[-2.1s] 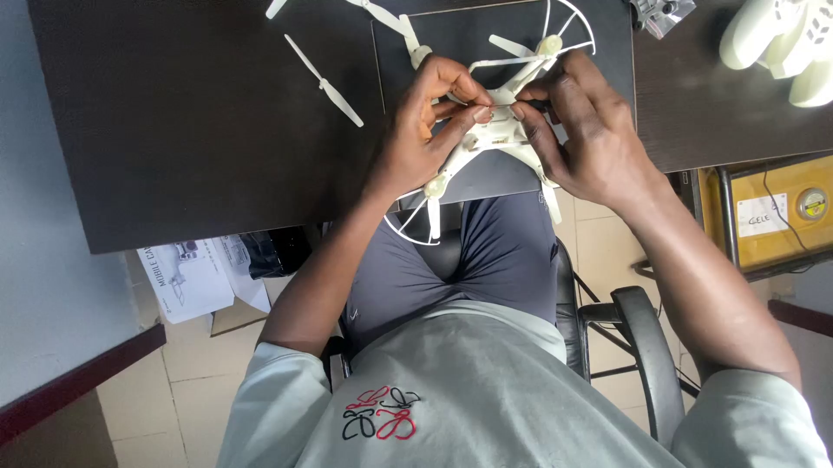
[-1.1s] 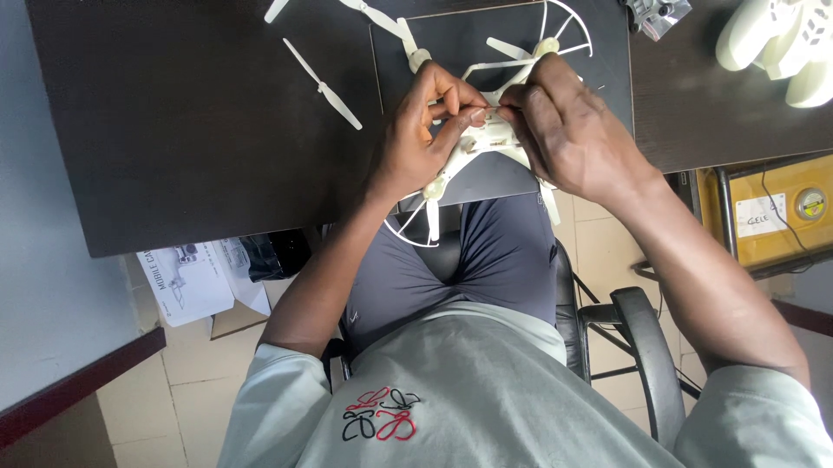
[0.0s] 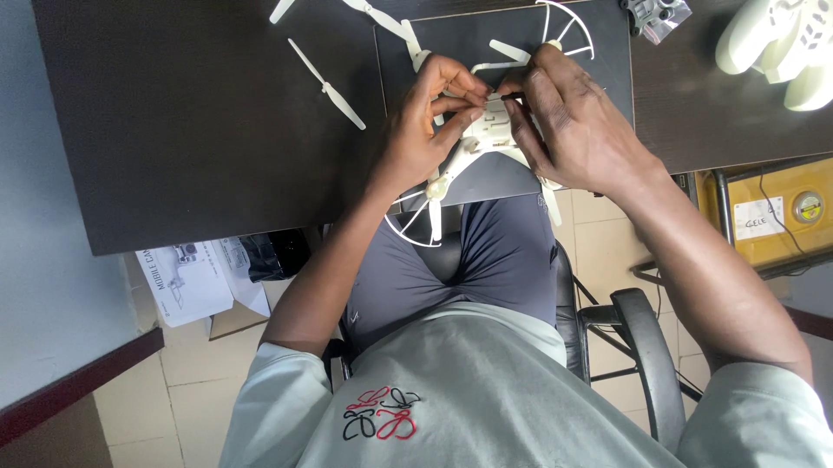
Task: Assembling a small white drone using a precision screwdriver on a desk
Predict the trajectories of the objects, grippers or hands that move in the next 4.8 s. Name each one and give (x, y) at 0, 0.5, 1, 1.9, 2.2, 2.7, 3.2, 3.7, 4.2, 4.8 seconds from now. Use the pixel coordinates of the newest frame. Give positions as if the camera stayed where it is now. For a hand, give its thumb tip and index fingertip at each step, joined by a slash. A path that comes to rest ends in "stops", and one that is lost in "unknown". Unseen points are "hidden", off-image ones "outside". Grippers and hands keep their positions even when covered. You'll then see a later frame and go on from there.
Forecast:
black precision screwdriver: (512, 96) (582, 93) (585, 114) (585, 142) (582, 144) (585, 146) (585, 146) (590, 151) (598, 156) (555, 113)
left hand: (481, 109)/(471, 89) (465, 135)/(471, 129) (458, 132)/(465, 144) (469, 142)/(470, 136) (469, 138)/(479, 138) (465, 138)/(478, 131) (453, 143)/(456, 114) (441, 149)/(439, 137) (432, 139)/(435, 145) (468, 110)/(477, 100)
right hand: (510, 101)/(505, 82) (585, 98)/(582, 91) (587, 117)/(583, 108) (585, 143)/(580, 136) (583, 144)/(579, 139) (583, 144)/(579, 139) (583, 143)/(579, 140) (589, 149)/(587, 151) (595, 153)/(594, 154) (547, 121)/(555, 105)

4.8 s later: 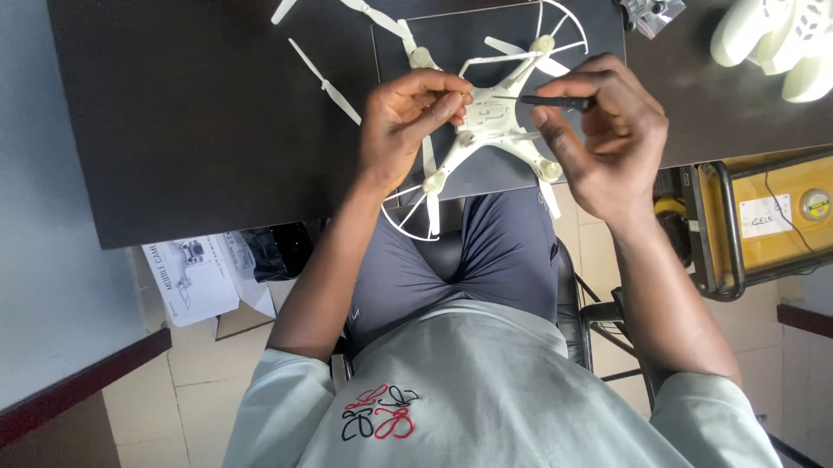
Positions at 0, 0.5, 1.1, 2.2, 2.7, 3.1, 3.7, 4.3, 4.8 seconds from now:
black precision screwdriver: (543, 100) (532, 112) (531, 114) (524, 87) (525, 98) (519, 100) (520, 114) stops
tiny metal screw: (469, 94) (489, 113) (490, 115) (471, 90) (479, 104) (481, 103) (484, 102) (493, 105) (486, 104)
left hand: (459, 100)/(468, 90) (473, 112)/(464, 93) (477, 115)/(456, 104) (462, 98)/(446, 85) (468, 111)/(455, 100) (456, 98)/(434, 90) (459, 99)/(442, 89) (473, 101)/(456, 96) (470, 105)/(455, 89)
right hand: (536, 108)/(543, 92) (530, 113)/(530, 102) (527, 117)/(529, 105) (520, 88)/(522, 80) (522, 102)/(522, 90) (515, 102)/(515, 92) (516, 115)/(518, 105) (522, 116)/(521, 106) (511, 116)/(516, 106)

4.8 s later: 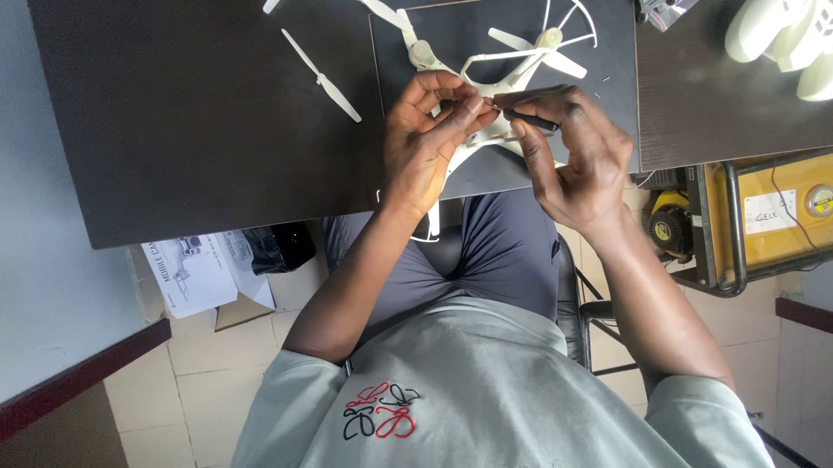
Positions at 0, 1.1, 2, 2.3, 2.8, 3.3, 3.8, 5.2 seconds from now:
white quadcopter drone: (495, 112) (495, 112) (486, 101) (489, 107) (490, 92) (485, 85) stops
black precision screwdriver: (526, 117) (566, 111) (600, 176) (605, 185) (606, 189) (604, 189) (628, 144) (553, 61)
left hand: (475, 105)/(459, 87) (419, 113)/(424, 103) (438, 155)/(440, 134) (447, 156)/(447, 155) (446, 141)/(448, 143) (446, 145)/(445, 136) (426, 104)/(427, 110) (453, 51)/(460, 49)
right hand: (519, 120)/(524, 108) (564, 110)/(569, 106) (598, 175)/(598, 172) (604, 184)/(603, 179) (604, 187)/(601, 182) (602, 185)/(603, 183) (623, 144)/(627, 139) (552, 59)/(555, 57)

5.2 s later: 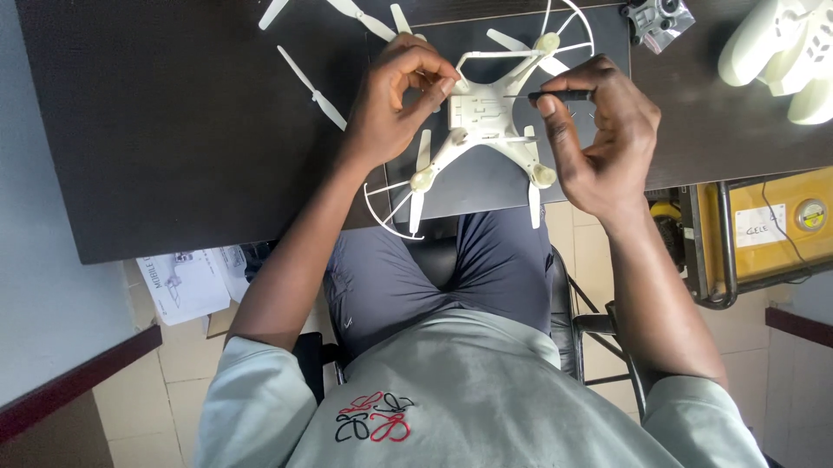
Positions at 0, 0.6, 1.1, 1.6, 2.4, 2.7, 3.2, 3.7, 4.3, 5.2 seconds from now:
black precision screwdriver: (549, 95) (554, 101) (538, 93) (536, 91) (533, 91) (526, 92) (501, 101) stops
tiny metal screw: hidden hidden hidden hidden (450, 72) (456, 83) (466, 101) stops
left hand: (451, 80)/(457, 78) (440, 78)/(444, 76) (443, 87)/(459, 76) (457, 85)/(459, 78) (444, 78)/(448, 65) (441, 84)/(446, 80) (456, 102)/(464, 100) stops
right hand: (548, 94)/(551, 91) (552, 100)/(557, 96) (537, 91)/(538, 86) (532, 92)/(534, 86) (528, 91)/(529, 86) (522, 93)/(523, 89) (493, 106)/(491, 95) stops

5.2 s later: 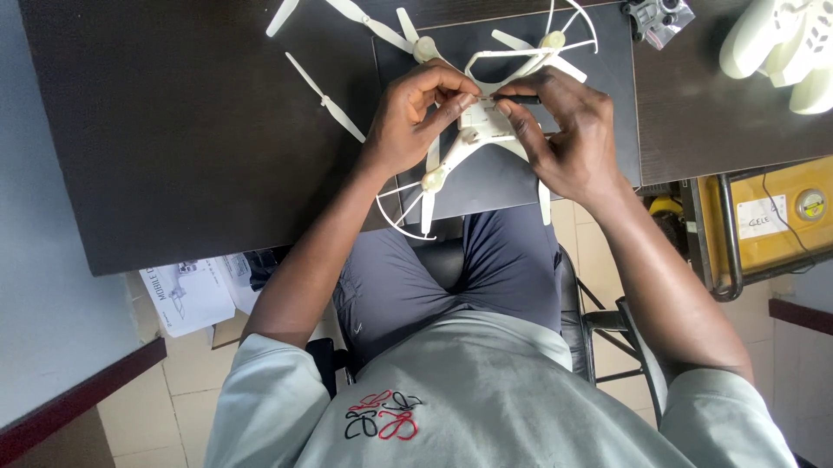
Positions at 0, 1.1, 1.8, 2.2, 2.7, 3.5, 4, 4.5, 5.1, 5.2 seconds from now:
black precision screwdriver: (513, 99) (500, 95) (498, 96) (496, 97) (496, 100) (505, 102) (509, 99) hidden hidden hidden
tiny metal screw: (482, 96) (466, 86) (469, 87) (468, 87) (468, 89) hidden hidden hidden hidden hidden
left hand: (469, 95)/(476, 96) (458, 87)/(444, 74) (459, 90)/(440, 80) (459, 90)/(439, 82) (460, 90)/(440, 82) (467, 105)/(442, 85) (470, 105)/(447, 89) (447, 88)/(448, 67) (451, 97)/(454, 60) (448, 96)/(452, 64)
right hand: (502, 102)/(505, 94) (484, 92)/(488, 91) (473, 91)/(479, 89) (473, 91)/(477, 86) (472, 96)/(480, 89) (467, 105)/(463, 93) (475, 100)/(477, 90) (476, 95)/(491, 75) (480, 91)/(456, 30) (469, 93)/(467, 69)

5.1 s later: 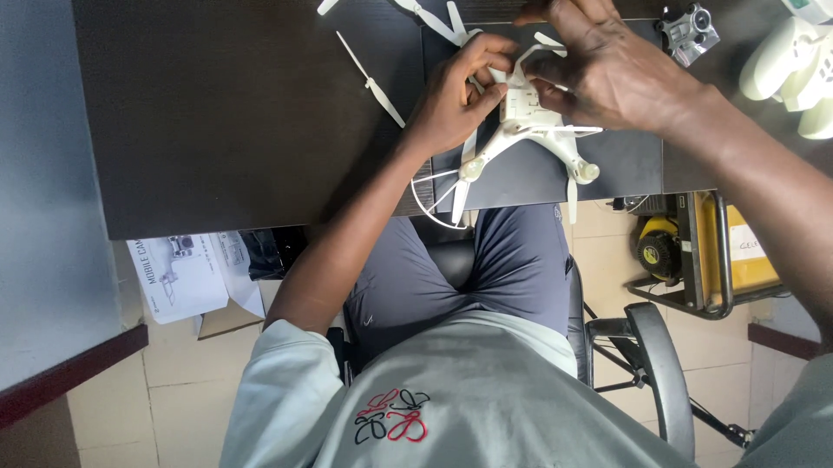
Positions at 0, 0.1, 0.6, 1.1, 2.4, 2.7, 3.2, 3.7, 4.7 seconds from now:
left hand: (502, 89)/(513, 52) (500, 88)/(511, 55) (501, 88)/(505, 58) (503, 94)/(503, 58) (504, 90)/(497, 59) (502, 91)/(493, 62) (513, 90)/(502, 60) (513, 86)/(509, 82) (512, 88)/(514, 82)
right hand: (537, 84)/(524, 21) (527, 84)/(527, 61) (512, 93)/(499, 45) (533, 89)/(536, 78) (522, 91)/(502, 70) (518, 90)/(511, 71) (536, 98)/(552, 85) (532, 98)/(531, 71) (533, 92)/(520, 65)

